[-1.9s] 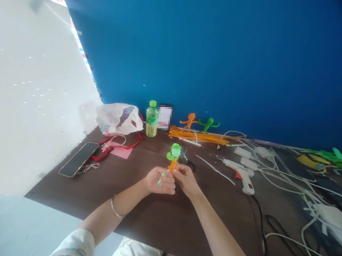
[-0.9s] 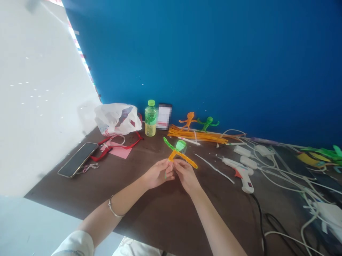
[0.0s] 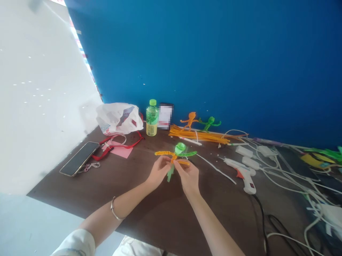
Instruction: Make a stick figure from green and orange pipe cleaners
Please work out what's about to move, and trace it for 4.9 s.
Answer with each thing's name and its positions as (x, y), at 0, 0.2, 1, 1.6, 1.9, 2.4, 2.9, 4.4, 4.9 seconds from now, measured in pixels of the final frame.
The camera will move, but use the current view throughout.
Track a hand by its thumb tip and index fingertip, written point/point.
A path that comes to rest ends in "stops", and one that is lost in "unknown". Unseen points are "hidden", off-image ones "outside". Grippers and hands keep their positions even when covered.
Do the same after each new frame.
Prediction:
left hand: (173, 164)/(172, 163) (175, 164)/(174, 165) (172, 169)/(168, 170) (171, 161)/(171, 170) (172, 161)/(170, 168) (174, 165)/(173, 172) (174, 164)/(175, 168) stops

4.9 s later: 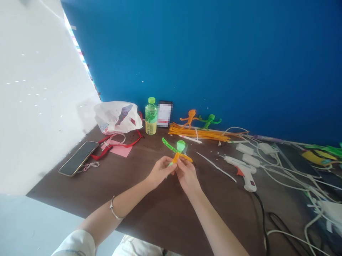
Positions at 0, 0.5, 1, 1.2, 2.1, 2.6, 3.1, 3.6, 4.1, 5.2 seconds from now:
green and orange pipe cleaner stick figure: (177, 156) (177, 156) (176, 154) (176, 154) (174, 155) (177, 156) (179, 158) (178, 157) (173, 151) (160, 142)
left hand: (175, 163)/(174, 166) (173, 163)/(173, 172) (170, 165)/(174, 162) (169, 164)/(174, 160) (170, 158)/(169, 165) (172, 161)/(173, 168) (173, 161)/(173, 169) (171, 159)/(171, 168) (170, 157)/(171, 163) (160, 147)/(161, 147)
right hand: (178, 159)/(177, 158) (177, 159)/(173, 157) (176, 159)/(175, 160) (176, 159)/(175, 161) (174, 160)/(172, 164) (176, 161)/(173, 160) (176, 163)/(176, 167) (175, 162)/(174, 167) (176, 159)/(173, 154) (189, 131)/(186, 132)

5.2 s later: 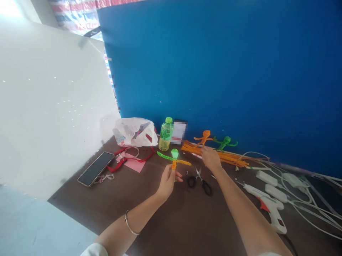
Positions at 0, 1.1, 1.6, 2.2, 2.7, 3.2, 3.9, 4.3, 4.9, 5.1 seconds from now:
green and orange pipe cleaner stick figure: (174, 162) (174, 165) (177, 168) (180, 173) (180, 174) (183, 178) (205, 217) (189, 184) (182, 172) (186, 174)
single orange pipe cleaner: hidden (281, 146) (213, 193) (213, 197) (214, 201) (214, 203) (204, 191) (242, 154) (216, 204) (215, 201)
left hand: (175, 168)/(175, 167) (178, 172)/(176, 168) (179, 174)/(179, 171) (177, 172)/(180, 180) (177, 172)/(179, 176) (180, 177)/(180, 180) (199, 210)/(201, 217) (185, 180)/(189, 184) (181, 171)/(182, 175) (184, 174)/(185, 177)
right hand: (202, 152)/(199, 152) (311, 128)/(291, 119) (192, 184)/(189, 179) (195, 187)/(191, 182) (193, 187)/(190, 184) (194, 184)/(191, 181) (207, 190)/(206, 189) (201, 180)/(197, 183) (192, 188)/(190, 189) (197, 188)/(196, 187)

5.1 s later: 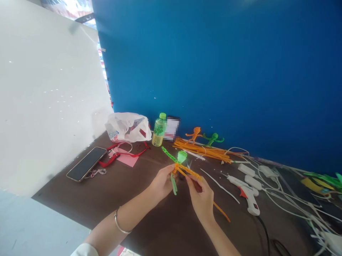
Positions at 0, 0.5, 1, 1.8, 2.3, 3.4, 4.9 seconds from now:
green and orange pipe cleaner stick figure: (178, 166) (194, 197) (176, 162) (181, 167) (183, 171) (182, 172) (188, 172)
single orange pipe cleaner: (203, 190) (196, 172) (210, 151) (225, 197) (206, 195) hidden hidden
left hand: (176, 166)/(177, 169) (192, 194)/(191, 196) (178, 171)/(177, 172) (179, 171)/(180, 172) (178, 170)/(182, 178) (179, 173)/(179, 185) (185, 180)/(183, 180)
right hand: (188, 179)/(187, 178) (191, 176)/(194, 177) (186, 173)/(183, 176) (191, 182)/(187, 179) (194, 180)/(189, 175) (185, 176)/(180, 181) unknown

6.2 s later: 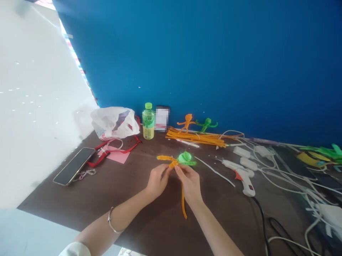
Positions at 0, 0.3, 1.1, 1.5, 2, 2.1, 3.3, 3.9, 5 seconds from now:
left hand: (171, 169)/(172, 172) (170, 166)/(171, 175) (174, 173)/(172, 169) (172, 174)/(168, 179) (174, 171)/(173, 170) (173, 170)/(173, 170) (171, 170)/(168, 176) (174, 173)/(174, 172) (172, 169)/(174, 175)

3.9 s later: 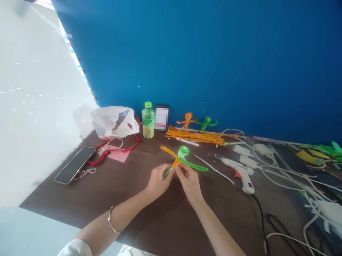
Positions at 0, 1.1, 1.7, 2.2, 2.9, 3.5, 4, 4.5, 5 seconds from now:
left hand: (174, 171)/(173, 170) (172, 167)/(174, 173) (173, 170)/(174, 171) (170, 165)/(173, 172) (170, 164)/(173, 172) (171, 165)/(171, 174) (176, 171)/(175, 171) (174, 169)/(176, 174) (174, 173)/(176, 170)
right hand: (176, 166)/(173, 165) (178, 168)/(175, 167) (179, 167)/(174, 166) (181, 167)/(178, 167) (179, 166)/(176, 166) (178, 167)/(177, 172) (179, 167)/(178, 170) stops

